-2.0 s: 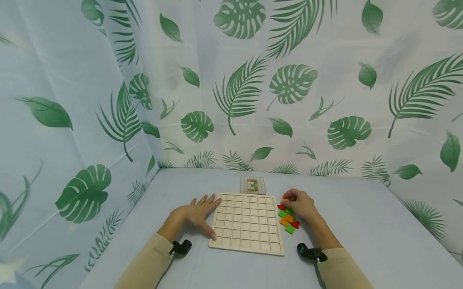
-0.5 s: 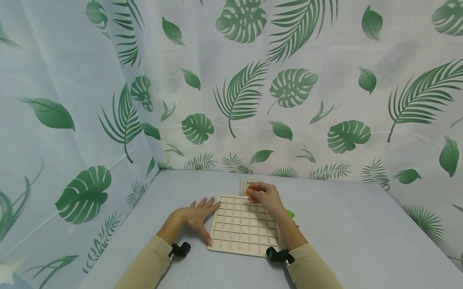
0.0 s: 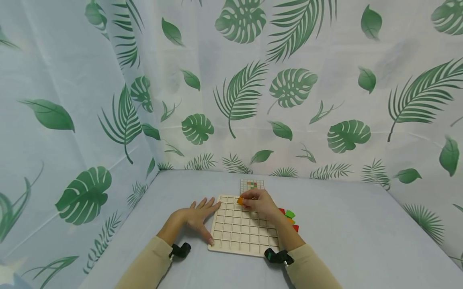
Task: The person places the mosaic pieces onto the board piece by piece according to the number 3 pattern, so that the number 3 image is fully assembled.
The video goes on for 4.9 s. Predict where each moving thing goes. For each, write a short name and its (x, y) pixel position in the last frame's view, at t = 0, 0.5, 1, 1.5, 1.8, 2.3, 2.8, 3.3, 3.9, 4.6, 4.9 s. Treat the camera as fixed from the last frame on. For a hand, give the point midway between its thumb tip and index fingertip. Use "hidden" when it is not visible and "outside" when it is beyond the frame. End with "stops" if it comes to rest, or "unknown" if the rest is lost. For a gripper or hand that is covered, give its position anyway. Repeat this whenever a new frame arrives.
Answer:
right hand: (249, 199) (247, 203) (246, 203) (244, 205) (244, 205) (244, 205) (244, 204) (256, 195) (282, 191) (289, 199) (291, 204)

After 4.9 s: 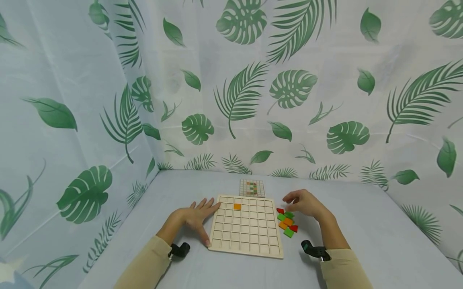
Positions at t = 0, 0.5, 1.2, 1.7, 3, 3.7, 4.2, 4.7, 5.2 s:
green square mosaic tile: (289, 214) (289, 214) (288, 213) (287, 210) (284, 209) (278, 203) (272, 200) (266, 195) (257, 196)
right hand: (291, 204) (291, 210) (293, 212) (293, 209) (289, 211) (285, 200) (280, 196) (273, 192) (265, 193)

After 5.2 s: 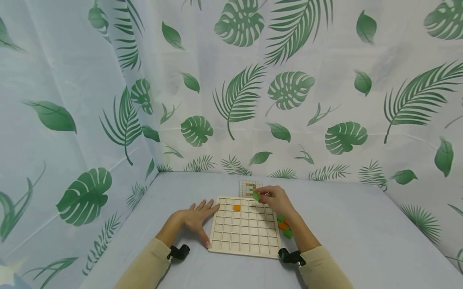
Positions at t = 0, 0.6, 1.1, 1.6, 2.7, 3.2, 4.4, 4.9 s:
green square mosaic tile: (256, 197) (248, 200) (245, 205) stops
right hand: (264, 194) (256, 197) (254, 201) (252, 204) (252, 205) (252, 207) (256, 200) (271, 194)

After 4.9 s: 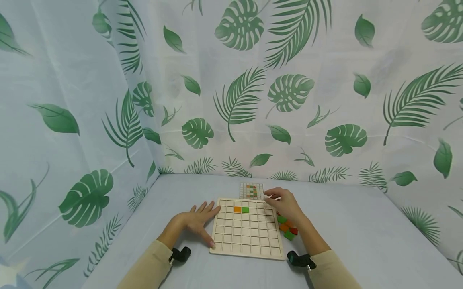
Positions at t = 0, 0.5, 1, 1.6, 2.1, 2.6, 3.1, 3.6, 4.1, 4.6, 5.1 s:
red quarter-round mosaic tile: (281, 213) (281, 213) (281, 213) (281, 213) (279, 213) (279, 211) (279, 211) (277, 210) (277, 200) (273, 196) (268, 195)
right hand: (272, 196) (279, 194) (282, 203) (286, 209) (286, 211) (288, 211) (287, 211) (286, 209) (284, 198) (281, 194) (276, 193)

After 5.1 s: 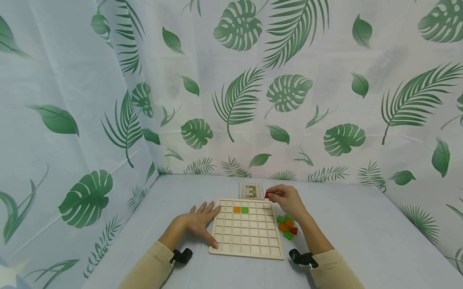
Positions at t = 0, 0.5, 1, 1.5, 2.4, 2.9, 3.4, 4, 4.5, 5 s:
red quarter-round mosaic tile: (268, 195) (259, 200) (257, 203) (255, 206) (253, 209) stops
right hand: (275, 193) (267, 197) (264, 201) (263, 203) (259, 206) (259, 205) (258, 205) (259, 207) stops

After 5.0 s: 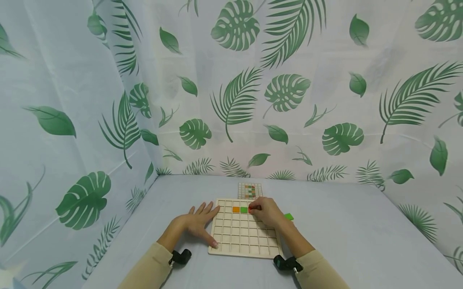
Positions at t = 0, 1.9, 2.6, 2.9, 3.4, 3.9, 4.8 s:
right hand: (256, 209) (273, 198) (277, 203) (280, 203) (289, 210) (295, 215) (294, 215)

